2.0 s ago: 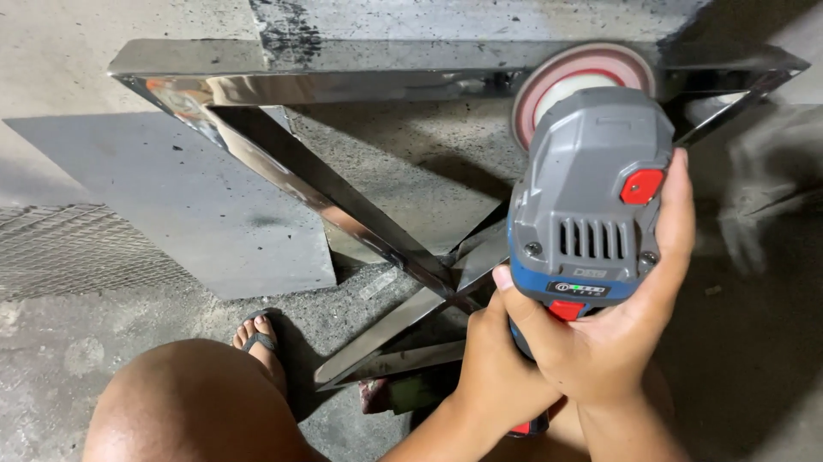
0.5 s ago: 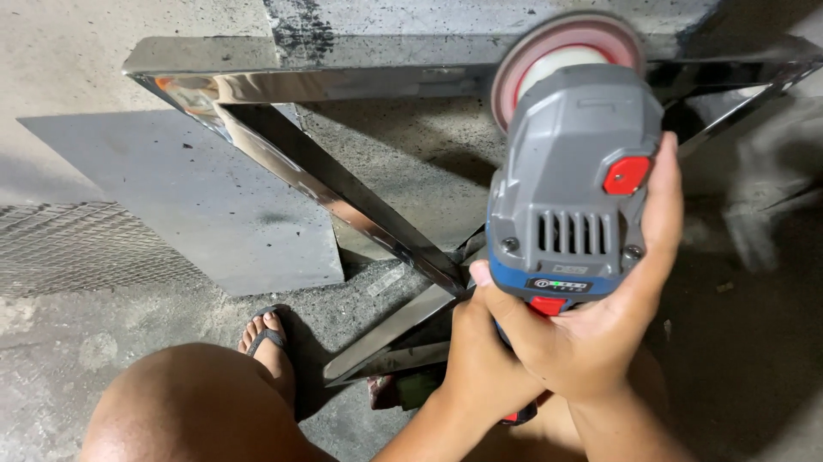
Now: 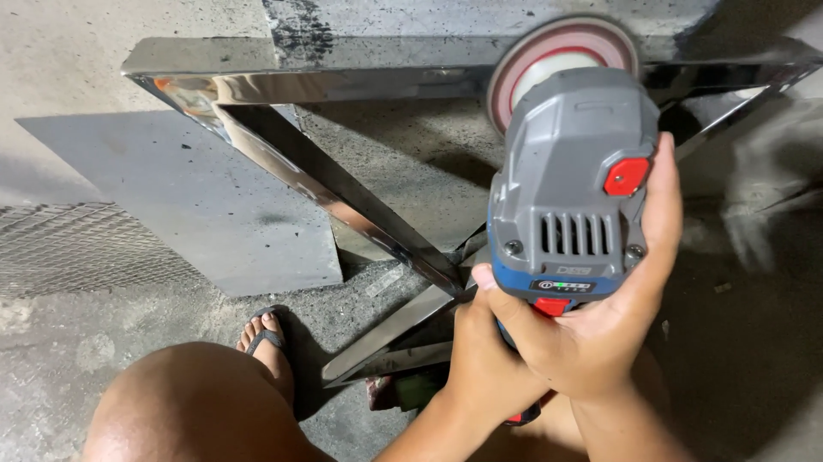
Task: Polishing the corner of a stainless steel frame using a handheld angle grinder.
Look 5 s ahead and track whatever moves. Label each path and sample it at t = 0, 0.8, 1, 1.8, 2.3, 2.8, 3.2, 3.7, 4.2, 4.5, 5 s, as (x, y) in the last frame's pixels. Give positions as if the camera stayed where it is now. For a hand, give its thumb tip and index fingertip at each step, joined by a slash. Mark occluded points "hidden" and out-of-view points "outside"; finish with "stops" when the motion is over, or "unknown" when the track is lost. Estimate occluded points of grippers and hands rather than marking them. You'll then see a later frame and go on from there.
gray and blue angle grinder: (572, 226) (568, 231) (558, 229) (602, 230) (557, 231) (632, 227) (629, 227) (545, 226) (603, 228) (771, 190) (590, 216)
left hand: (559, 325)/(550, 297) (564, 324)/(557, 313) (560, 323)/(552, 309) (584, 337)/(572, 289) (555, 322)/(550, 307) (582, 335)/(561, 280) (583, 338)/(562, 287) (539, 321)/(536, 302) (564, 346)/(549, 289) (641, 363)/(596, 277) (530, 372)/(512, 281)
right hand: (484, 271)/(667, 150) (488, 270)/(666, 154) (477, 272)/(654, 151) (520, 266)/(711, 165) (475, 270)/(652, 150) (535, 257)/(737, 167) (536, 257)/(743, 172) (458, 271)/(644, 149) (506, 266)/(728, 172) (780, 311)/outside (590, 276)/(660, 208)

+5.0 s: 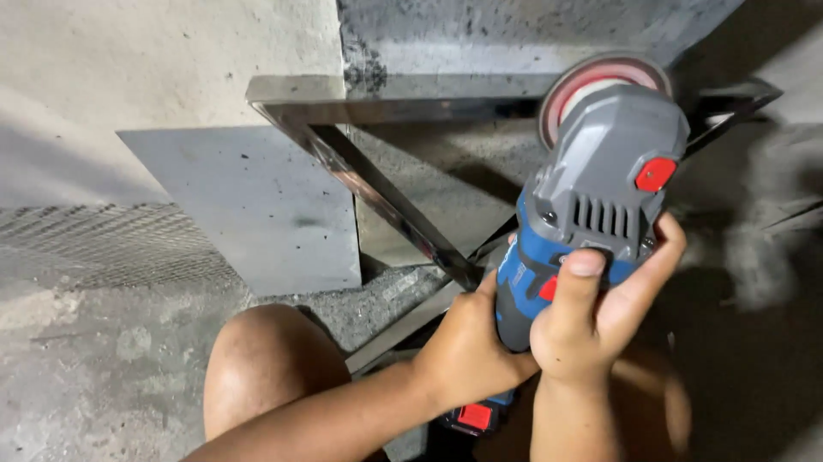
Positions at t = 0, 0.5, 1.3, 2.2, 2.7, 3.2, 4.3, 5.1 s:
gray and blue angle grinder: (592, 218) (565, 215) (485, 217) (523, 217) (469, 221) (530, 220) (474, 229) (524, 227)
left hand: (543, 351)/(527, 277) (533, 341)/(517, 278) (497, 329)/(477, 279) (509, 330)/(496, 279) (492, 328)/(470, 284) (508, 331)/(492, 273) (485, 329)/(468, 287) (507, 334)/(495, 286)
right hand: (590, 258)/(645, 210) (554, 238)/(604, 199) (474, 254)/(527, 187) (511, 252)/(565, 199) (456, 262)/(513, 185) (526, 254)/(570, 204) (464, 268)/(518, 193) (517, 260)/(562, 204)

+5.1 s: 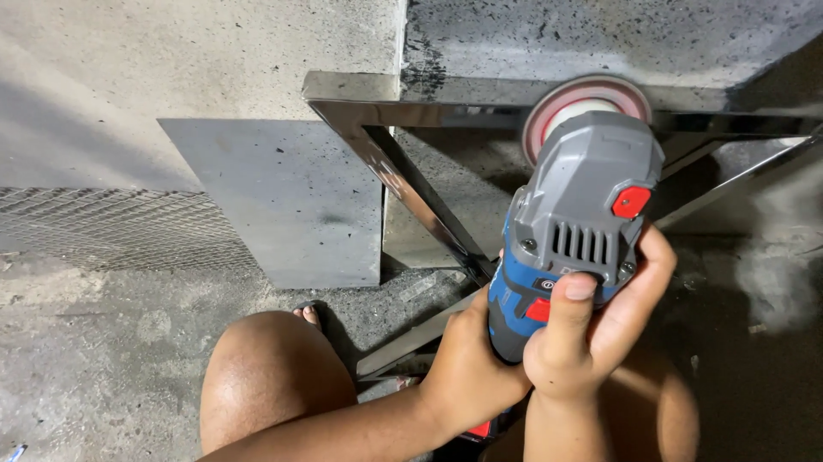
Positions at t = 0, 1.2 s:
right hand: (578, 279)/(623, 221) (565, 277)/(616, 205)

